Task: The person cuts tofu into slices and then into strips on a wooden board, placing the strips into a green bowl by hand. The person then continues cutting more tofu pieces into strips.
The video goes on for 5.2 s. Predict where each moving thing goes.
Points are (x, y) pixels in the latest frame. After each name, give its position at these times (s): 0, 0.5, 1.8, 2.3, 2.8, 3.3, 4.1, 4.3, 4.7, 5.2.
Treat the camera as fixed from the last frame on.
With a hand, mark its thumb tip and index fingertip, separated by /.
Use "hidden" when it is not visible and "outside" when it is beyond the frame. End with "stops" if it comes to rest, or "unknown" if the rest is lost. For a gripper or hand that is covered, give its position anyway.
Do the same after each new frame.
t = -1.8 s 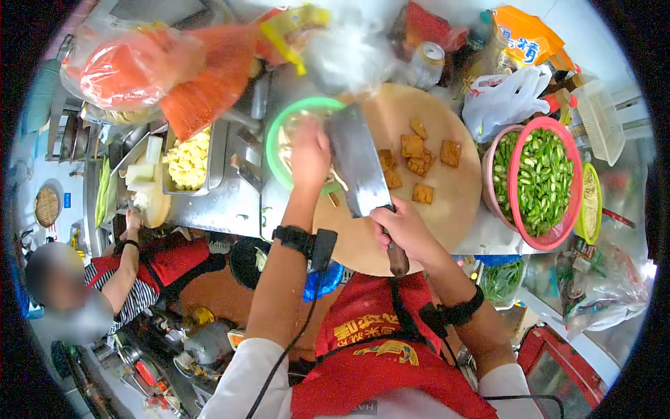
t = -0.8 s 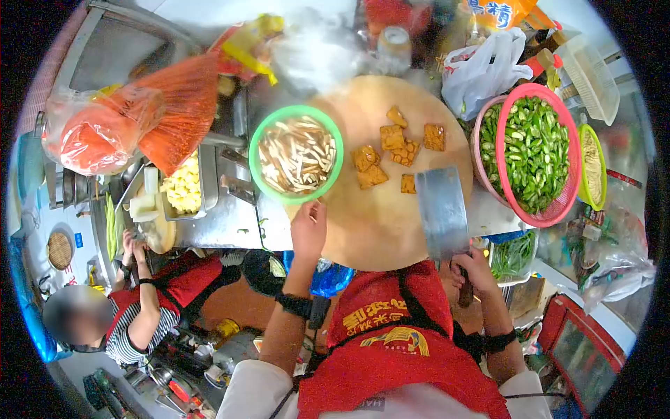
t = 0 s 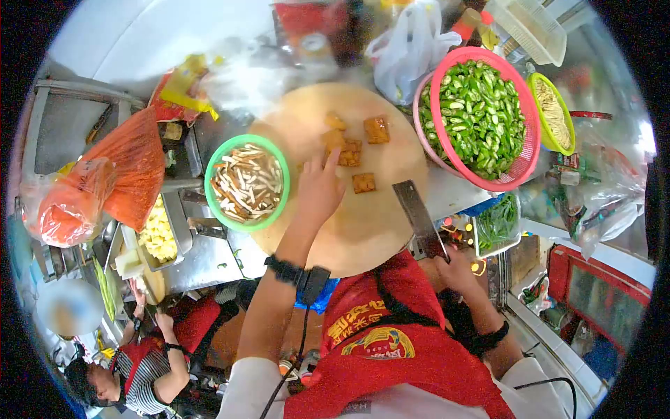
steel cleaver with wooden handle: (422, 222) (420, 224) (356, 236) (356, 234) (348, 231) (356, 238) (349, 239) (353, 240) (350, 243) (342, 239)
brown tofu piece: (351, 153) (346, 152) (333, 219) (334, 222) (330, 223) (331, 223) (328, 226) (325, 225) (327, 231) (324, 231)
left hand: (341, 178)/(338, 151) (343, 149)/(346, 132) (335, 226)/(330, 221) (335, 226)/(330, 222) (333, 227)/(328, 224) (331, 233)/(329, 226) (330, 235)/(327, 228) (329, 237)/(325, 230) (330, 242)/(326, 232) (330, 243)/(324, 233)
right hand: (435, 258)/(435, 249) (432, 260)/(432, 247) (386, 262)/(383, 240) (382, 260)/(382, 244) (375, 253)/(374, 241) (378, 260)/(376, 250) (370, 257)/(371, 248) (375, 262)/(375, 249) (374, 265)/(373, 253) (365, 256)/(364, 246)

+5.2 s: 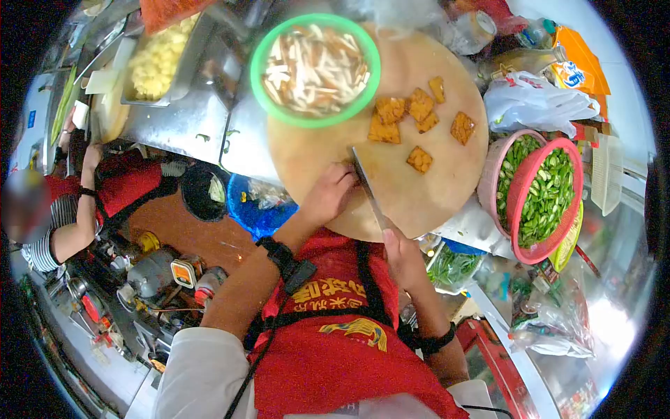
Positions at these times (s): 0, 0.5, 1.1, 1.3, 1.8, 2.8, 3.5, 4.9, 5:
steel cleaver with wooden handle: (372, 197) (377, 212) (374, 208) (367, 198) (371, 220) (374, 225) (385, 202) stops
brown tofu piece: (420, 105) (420, 105) (420, 105) (420, 105) (420, 105) (429, 102) (352, 159) (361, 175) (361, 173)
brown tofu piece: (384, 131) (384, 131) (384, 131) (384, 131) (392, 136) hidden (336, 146) (325, 149) (325, 149)
left hand: (352, 192)/(355, 179) (348, 189)/(347, 176) (345, 188)/(345, 175) (344, 189)/(344, 177) (389, 147)/(394, 128) (421, 108)/(424, 86) (339, 152)/(337, 134) (352, 181)/(353, 168) (347, 181)/(349, 168)
right hand: (388, 232)/(384, 219) (394, 249)/(390, 235) (393, 244)/(389, 229) (386, 231)/(382, 220) (391, 247)/(385, 235) (387, 249)/(379, 237) (406, 237)/(397, 235) (405, 234)/(397, 230) (405, 235)/(398, 226)

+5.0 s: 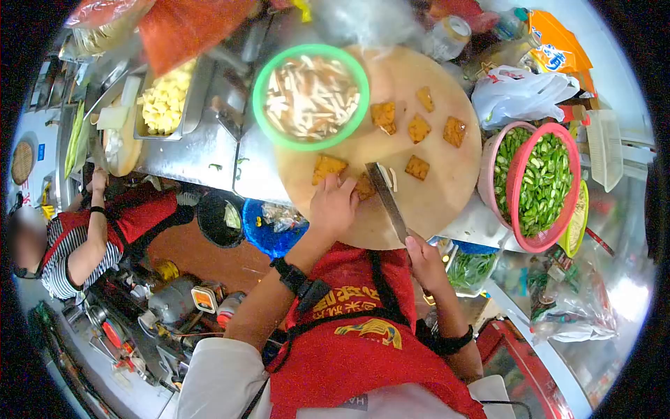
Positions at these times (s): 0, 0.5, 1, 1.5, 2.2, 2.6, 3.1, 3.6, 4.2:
steel cleaver with wooden handle: (389, 206) (387, 213) (383, 208) (386, 213) (380, 215) (380, 218) (374, 216) (371, 212) (368, 218)
brown tofu piece: (363, 186) (358, 186) (359, 186) (359, 190) (356, 191) (355, 192) (351, 193) (349, 194) (346, 195)
left hand: (352, 195)/(351, 183) (355, 199)/(359, 185) (356, 199)/(358, 188) (353, 200)/(354, 189) (353, 203)/(354, 193) (354, 205)/(355, 195) (352, 207)/(352, 197) (348, 211)/(349, 200) (343, 209)/(344, 196)
right hand: (409, 239)/(404, 232) (404, 252)/(405, 239) (400, 240)/(397, 229) (405, 245)/(401, 232) (400, 246)/(396, 232) (399, 252)/(395, 236) (391, 248)/(390, 236) (388, 243)/(386, 229) (385, 247)/(385, 235)

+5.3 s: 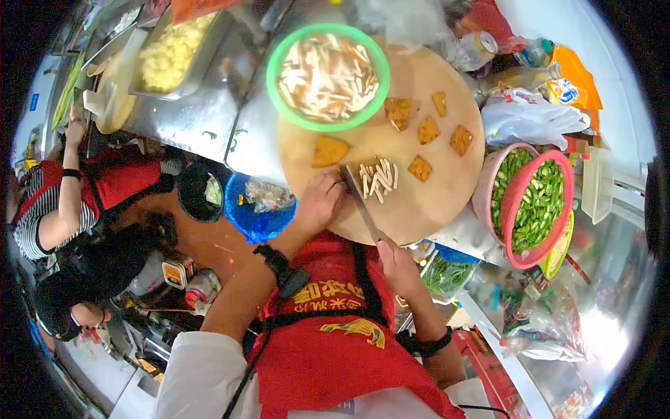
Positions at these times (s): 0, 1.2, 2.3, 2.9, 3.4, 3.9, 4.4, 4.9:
steel cleaver with wooden handle: (364, 212) (383, 205) (374, 203) (375, 201) (378, 212) (370, 211) (363, 203) (363, 209)
brown tofu piece: (330, 152) (356, 182) (355, 185) (355, 185) (354, 186) (353, 186) (345, 183) (343, 185)
right hand: (381, 244)/(377, 230) (402, 242)/(396, 228) (397, 240)/(391, 225) (395, 233)/(389, 228) (398, 246)/(393, 232) (388, 247)/(386, 231) (381, 237)/(377, 223) (379, 243)/(377, 231)

